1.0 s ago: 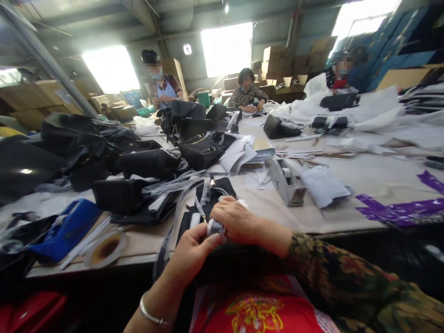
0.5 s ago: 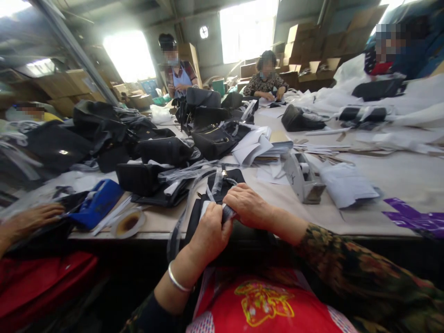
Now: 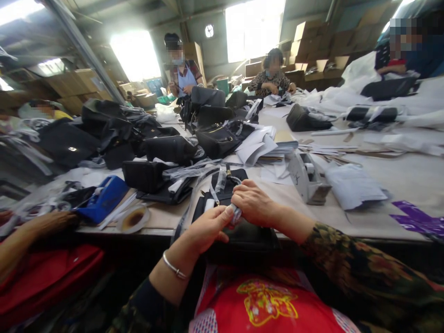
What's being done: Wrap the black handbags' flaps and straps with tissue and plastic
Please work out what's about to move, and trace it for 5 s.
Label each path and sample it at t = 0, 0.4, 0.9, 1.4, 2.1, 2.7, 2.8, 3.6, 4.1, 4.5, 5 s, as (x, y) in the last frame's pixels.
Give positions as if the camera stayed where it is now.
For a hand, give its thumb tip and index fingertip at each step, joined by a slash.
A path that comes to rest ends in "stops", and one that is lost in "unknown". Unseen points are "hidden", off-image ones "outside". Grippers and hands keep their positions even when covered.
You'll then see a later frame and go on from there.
plastic-wrapped handbag strap: (234, 214) (233, 209) (230, 213) (233, 218) (239, 203) (243, 204) (242, 202) (239, 201) (243, 209) (242, 207) (239, 211)
folded white tissue strip: (264, 232) (264, 232) (264, 232) (264, 232) (264, 232) (264, 232) (264, 232) (263, 228) (261, 235) (253, 233) (250, 227)
left hand: (236, 209)/(238, 219) (248, 214)/(242, 213) (231, 215)/(234, 212) (237, 213)/(240, 215) (244, 209)/(247, 211) (247, 216)/(252, 220) (247, 217)/(253, 219) (246, 202)/(245, 208) (250, 216)/(250, 212) (249, 218)/(250, 215) (253, 227)/(254, 227)
right hand: (235, 206)/(238, 208) (238, 203)/(238, 206) (235, 219)/(228, 213) (236, 210)/(234, 210) (268, 208)/(274, 223) (249, 201)/(254, 211) (247, 201)/(252, 209) (256, 213)/(253, 213) (258, 237)/(266, 245) (252, 237)/(256, 246) (249, 237)/(255, 250)

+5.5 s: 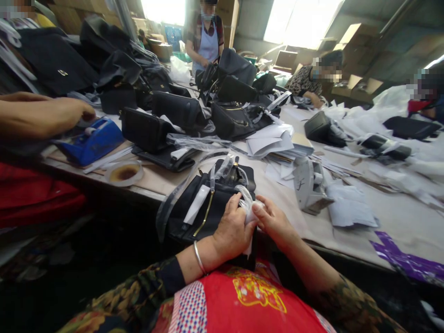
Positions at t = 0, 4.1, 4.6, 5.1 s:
plastic-wrapped handbag strap: (244, 199) (238, 197) (235, 201) (237, 201)
folded white tissue strip: (250, 214) (245, 210) (241, 218) (242, 218)
brown and white cardboard strip: hidden (320, 206) (277, 230) (277, 235)
left hand: (253, 221)/(251, 211) (251, 214)/(244, 219) (247, 220)/(242, 221) (248, 220)/(241, 223)
right hand: (248, 204)/(253, 196) (323, 181)/(316, 173) (277, 206)/(276, 201) (279, 211)/(278, 203)

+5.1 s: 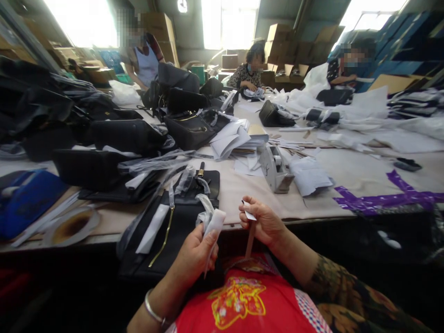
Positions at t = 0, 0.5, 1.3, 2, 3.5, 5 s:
plastic-wrapped handbag strap: (205, 213) (204, 212) (204, 212) (202, 212) (196, 225) (202, 225)
brown and white cardboard strip: (250, 231) (248, 234) (243, 238) (246, 265) hidden hidden
left hand: (218, 228)/(217, 233) (218, 229)/(218, 231) (217, 229)/(217, 231) (215, 230)/(214, 235) (211, 236)/(213, 246) (223, 241)/(222, 241)
right hand: (245, 207)/(245, 199) (240, 212)/(242, 207) (263, 203)/(241, 211) (238, 251)/(234, 261) (207, 244)/(204, 248) (204, 231)/(208, 233)

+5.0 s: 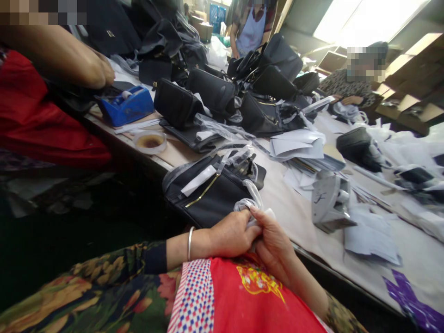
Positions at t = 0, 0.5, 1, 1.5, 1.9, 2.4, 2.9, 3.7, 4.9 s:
folded white tissue strip: (261, 217) (256, 221) (250, 233) (250, 231) (254, 223) (254, 222) (255, 221) (253, 212) (256, 213)
left hand: (262, 228)/(257, 227) (260, 235)/(259, 225) (244, 211)/(249, 207) (251, 208)/(246, 213) (258, 229)/(247, 209) (262, 231)/(256, 208) (265, 227)/(260, 212) (262, 215)/(255, 220) (265, 216)/(256, 221)
right hand: (250, 208)/(250, 212) (249, 208)/(247, 213) (251, 206)/(251, 204) (252, 204)/(252, 206) (253, 202)/(252, 203) (252, 202)/(251, 203) (252, 203)/(253, 206) (257, 224)/(254, 230) (268, 227)/(258, 227)

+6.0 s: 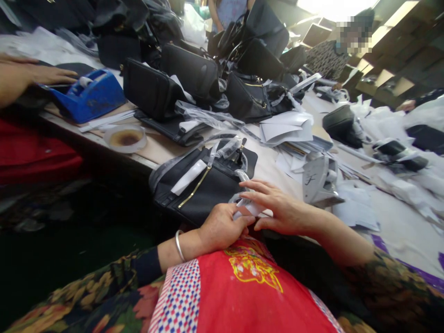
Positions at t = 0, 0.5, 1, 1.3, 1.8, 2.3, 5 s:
folded white tissue strip: (252, 209) (247, 210) (246, 216) (245, 218) (244, 218) (243, 217) hidden
left hand: (253, 218)/(250, 228) (253, 212)/(251, 223) (248, 217)/(247, 227) (251, 216)/(247, 228) (252, 217)/(248, 230) (196, 177)/(191, 171) unknown
right hand: (251, 226)/(238, 199) (249, 222)/(244, 210) (241, 210)/(248, 216) (241, 210)/(251, 216) (243, 210)/(252, 217) (243, 224)/(250, 224) unknown

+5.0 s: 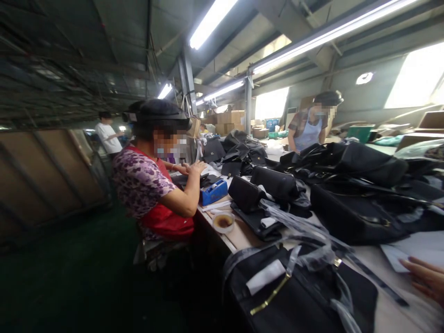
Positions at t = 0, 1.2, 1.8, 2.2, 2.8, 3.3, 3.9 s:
plastic-wrapped handbag strap: hidden hidden (342, 294) outside outside stops

